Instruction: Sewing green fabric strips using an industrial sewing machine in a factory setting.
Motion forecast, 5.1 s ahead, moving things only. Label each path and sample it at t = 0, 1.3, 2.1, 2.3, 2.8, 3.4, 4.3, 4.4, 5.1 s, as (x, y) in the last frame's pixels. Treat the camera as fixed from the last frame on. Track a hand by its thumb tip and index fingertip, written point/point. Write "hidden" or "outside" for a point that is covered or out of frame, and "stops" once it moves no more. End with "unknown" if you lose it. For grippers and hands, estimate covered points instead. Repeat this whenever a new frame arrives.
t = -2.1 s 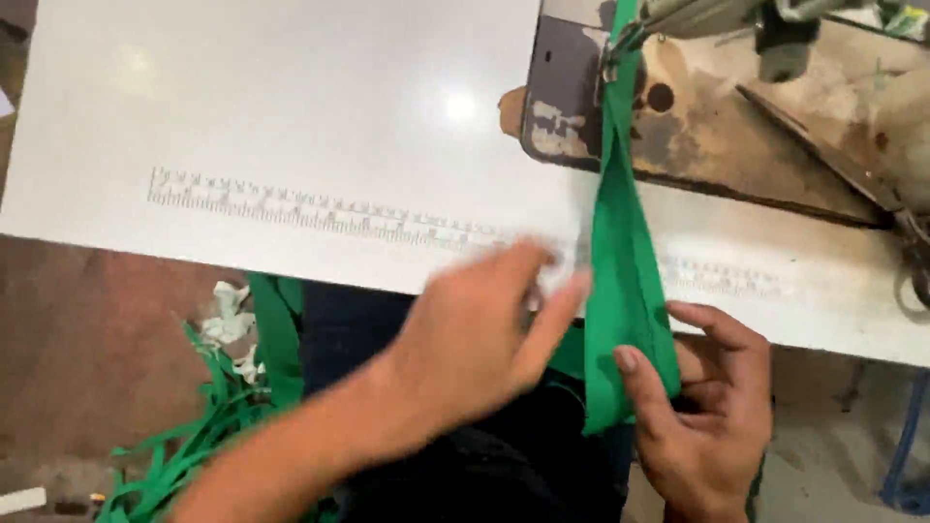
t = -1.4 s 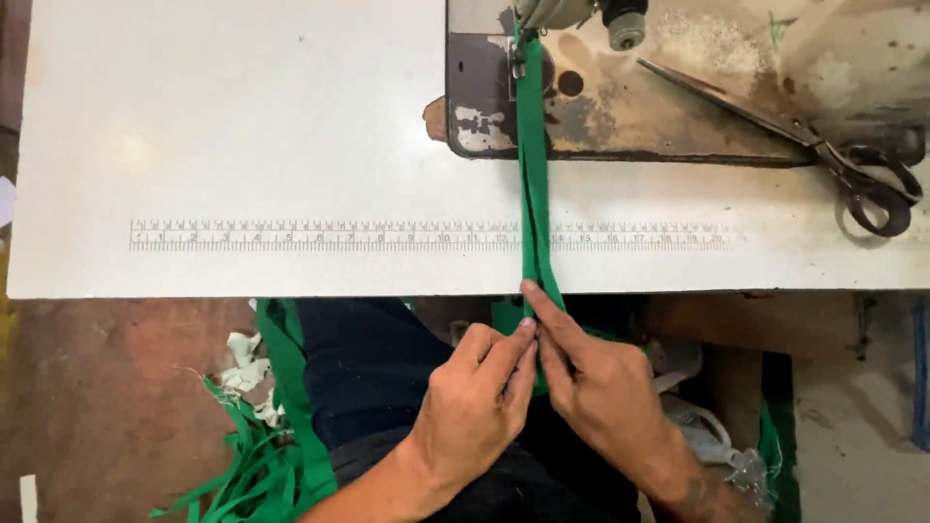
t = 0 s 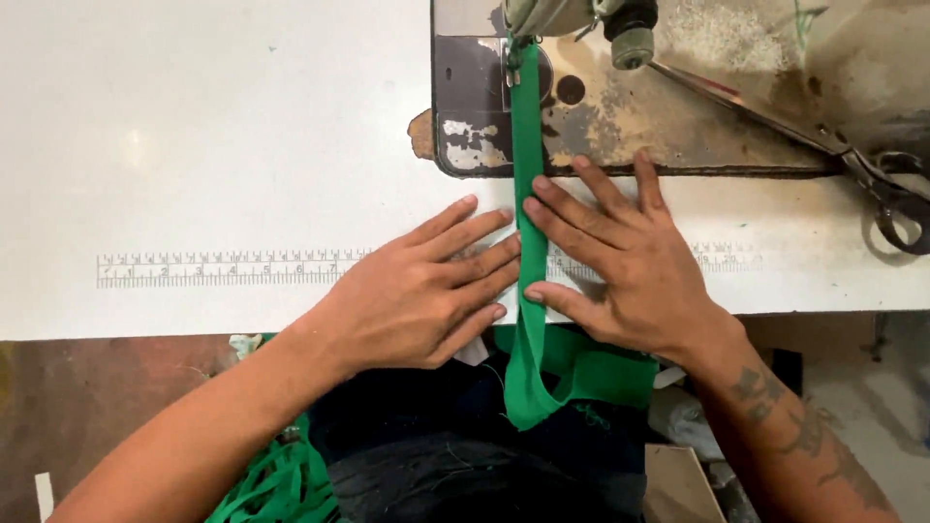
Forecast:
long green fabric strip: (530, 232) (529, 205) (531, 232) (530, 231) (534, 256) (532, 207) (526, 186) (523, 188) (542, 239)
left hand: (504, 321)/(525, 263) (500, 213)/(522, 162) (526, 362)/(524, 332) (523, 350)/(522, 326) (506, 304)/(527, 246) (506, 318)/(526, 258) (491, 217)/(515, 179) (490, 218)/(517, 177) (518, 354)/(507, 318)
right hand: (526, 295)/(526, 203) (526, 278)/(565, 181) (538, 354)/(522, 301) (533, 358)/(524, 301) (563, 361)/(549, 289) (523, 292)/(522, 195) (522, 231)/(527, 142) (516, 258)/(549, 184) (566, 324)/(566, 313)

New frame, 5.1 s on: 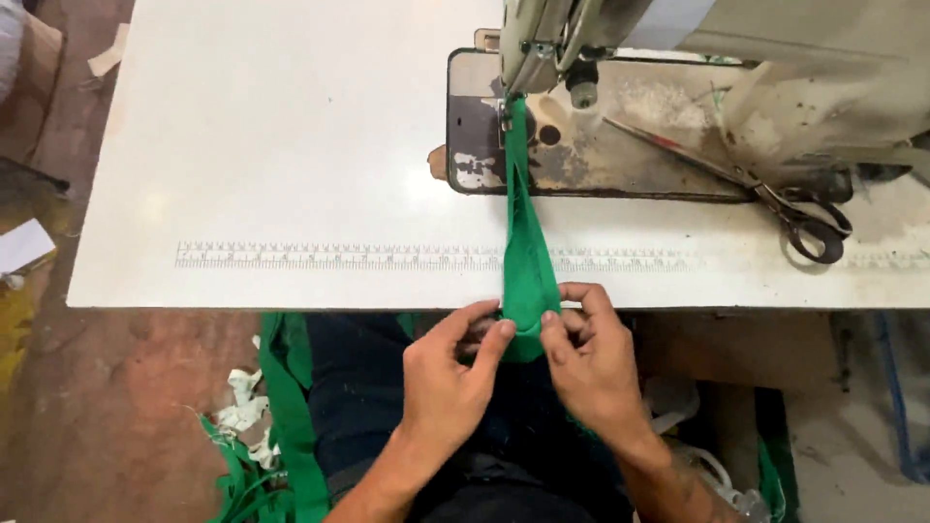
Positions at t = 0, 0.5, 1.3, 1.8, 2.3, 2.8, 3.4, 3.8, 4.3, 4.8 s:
long green fabric strip: (526, 240) (523, 242) (518, 263) (519, 228) (518, 210) (515, 207) (524, 232) (519, 241) stops
left hand: (507, 327)/(498, 302) (515, 343)/(517, 319) (497, 313)/(515, 264) (500, 308)/(514, 267) (498, 310)/(510, 269) (486, 239)/(506, 210) (513, 249)/(505, 209) (517, 349)/(510, 321) (518, 334)/(514, 326) (498, 297)/(515, 254)
right hand: (547, 312)/(548, 305) (540, 342)/(533, 278) (538, 367)/(531, 296) (520, 287)/(518, 213) (511, 296)/(512, 218) (511, 240)/(508, 164) (527, 299)/(560, 255) (527, 339)/(521, 293) (531, 354)/(515, 301) (525, 351)/(514, 299)

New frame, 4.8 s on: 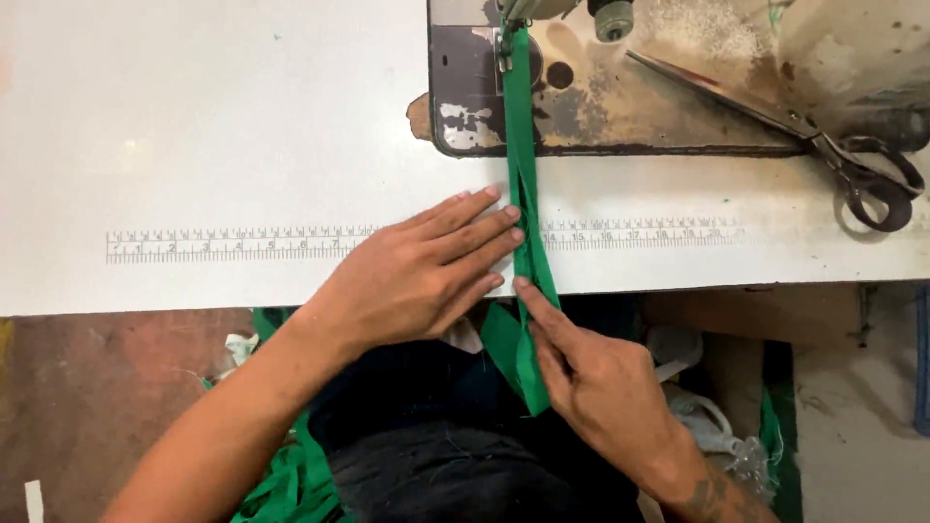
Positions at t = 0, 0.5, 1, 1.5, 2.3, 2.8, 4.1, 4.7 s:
long green fabric strip: (527, 218) (530, 218) (527, 224) (527, 224) (527, 180) (543, 217) (529, 228) (528, 228)
left hand: (502, 286)/(522, 233) (511, 306)/(530, 246) (510, 302)/(515, 252) (507, 308)/(522, 256) (491, 192)/(513, 159) (498, 234)/(490, 207) (533, 351)/(531, 319) (508, 279)/(524, 227)
right hand: (533, 341)/(520, 284) (523, 351)/(523, 289) (525, 262)/(520, 168) (516, 292)/(520, 192) (527, 195)/(523, 101) (564, 323)/(583, 300) (550, 353)/(520, 280) (540, 398)/(525, 304)

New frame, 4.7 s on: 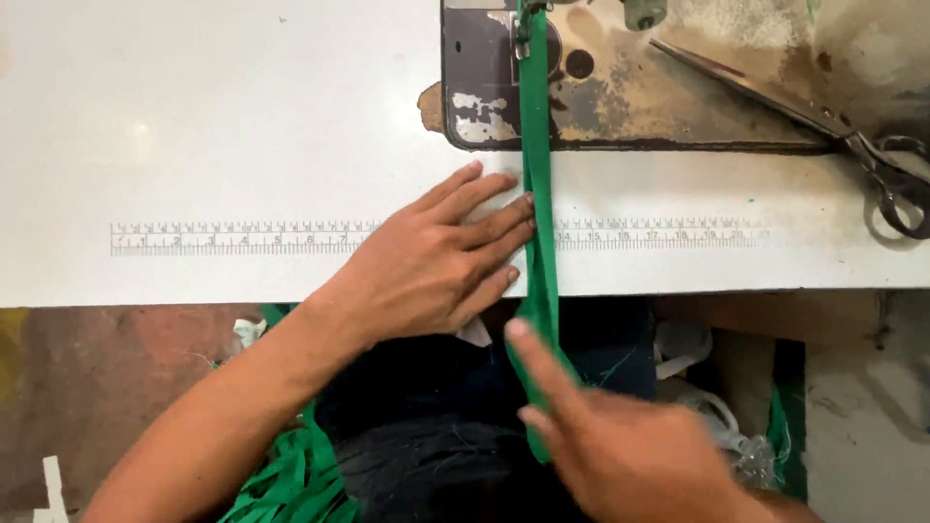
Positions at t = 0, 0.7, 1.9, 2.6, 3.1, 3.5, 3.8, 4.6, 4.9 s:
long green fabric strip: (542, 225) (542, 193) (537, 174) (544, 219) (543, 218) (543, 226) (544, 219) (547, 209) (545, 205)
left hand: (520, 278)/(538, 223) (520, 297)/(536, 228) (498, 175)/(526, 126) (542, 351)/(534, 320) (535, 308)/(528, 289) (527, 283)/(543, 221) (523, 288)/(543, 219) (515, 292)/(540, 221) (530, 306)/(542, 225)
right hand: (550, 398)/(537, 302) (531, 256)/(537, 155) (526, 199)/(544, 108) (563, 335)/(537, 280) (563, 336)/(533, 278) (553, 379)/(545, 297) (539, 251)/(538, 164) (548, 250)/(543, 165) (540, 257)/(541, 164)

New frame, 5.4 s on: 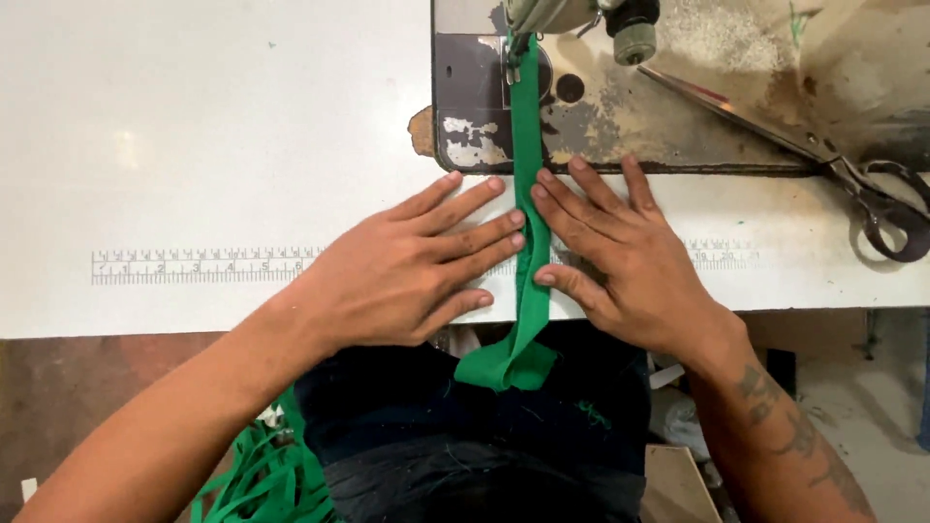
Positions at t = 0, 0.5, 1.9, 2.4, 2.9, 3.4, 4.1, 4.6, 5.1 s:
long green fabric strip: (535, 225) (531, 223) (541, 230) (533, 242) (536, 246) (535, 228) (531, 201) (531, 190) (535, 208)
left hand: (492, 310)/(526, 238) (517, 337)/(524, 242) (501, 392)/(506, 354) (531, 369)/(530, 337) (517, 278)/(529, 224) (509, 296)/(531, 238) (505, 317)/(523, 254) (499, 236)/(514, 178) (501, 219)/(505, 171)
right hand: (539, 274)/(533, 191) (520, 292)/(522, 202) (555, 314)/(590, 246) (552, 350)/(525, 293) (551, 356)/(529, 291) (533, 246)/(524, 160) (518, 292)/(520, 197) (520, 218)/(515, 124) (551, 278)/(584, 227)

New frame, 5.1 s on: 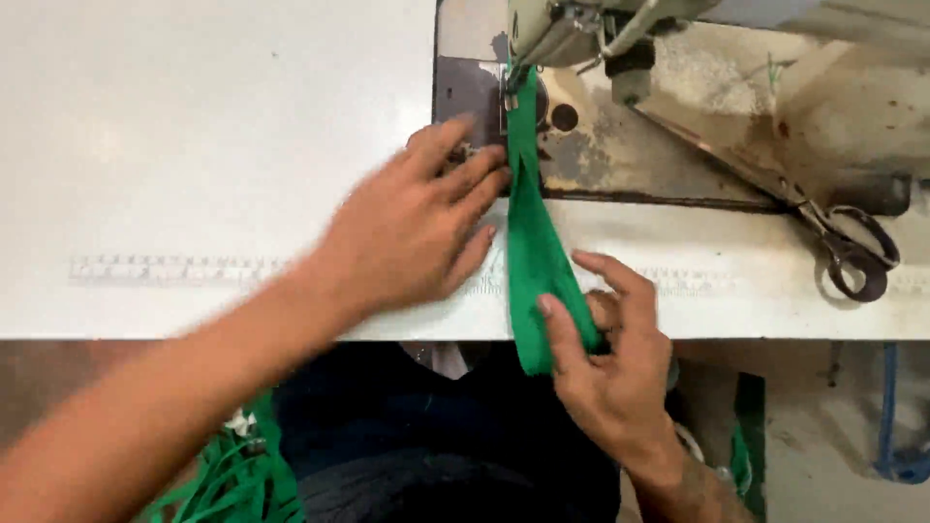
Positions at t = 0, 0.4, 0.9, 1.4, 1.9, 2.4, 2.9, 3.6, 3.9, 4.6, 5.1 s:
long green fabric strip: (533, 232) (532, 262) (530, 255) (529, 286) (531, 275) (528, 250) (521, 232) (530, 248) (528, 246) (528, 230) (532, 233)
left hand: (501, 242)/(505, 194) (522, 375)/(509, 339) (528, 377)/(521, 348) (502, 331)/(525, 262) (502, 341)/(522, 266) (500, 333)/(521, 265) (492, 244)/(516, 193) (512, 379)/(488, 335) (525, 369)/(509, 326) (513, 311)/(507, 288) (512, 285)/(523, 247)
right hand: (546, 301)/(581, 253) (540, 340)/(535, 287) (541, 356)/(523, 295) (561, 357)/(561, 281) (523, 289)/(531, 198) (506, 315)/(520, 204) (517, 248)/(523, 143) (543, 358)/(577, 338) (542, 361)/(566, 323) (537, 371)/(515, 307) (559, 241)/(566, 169)

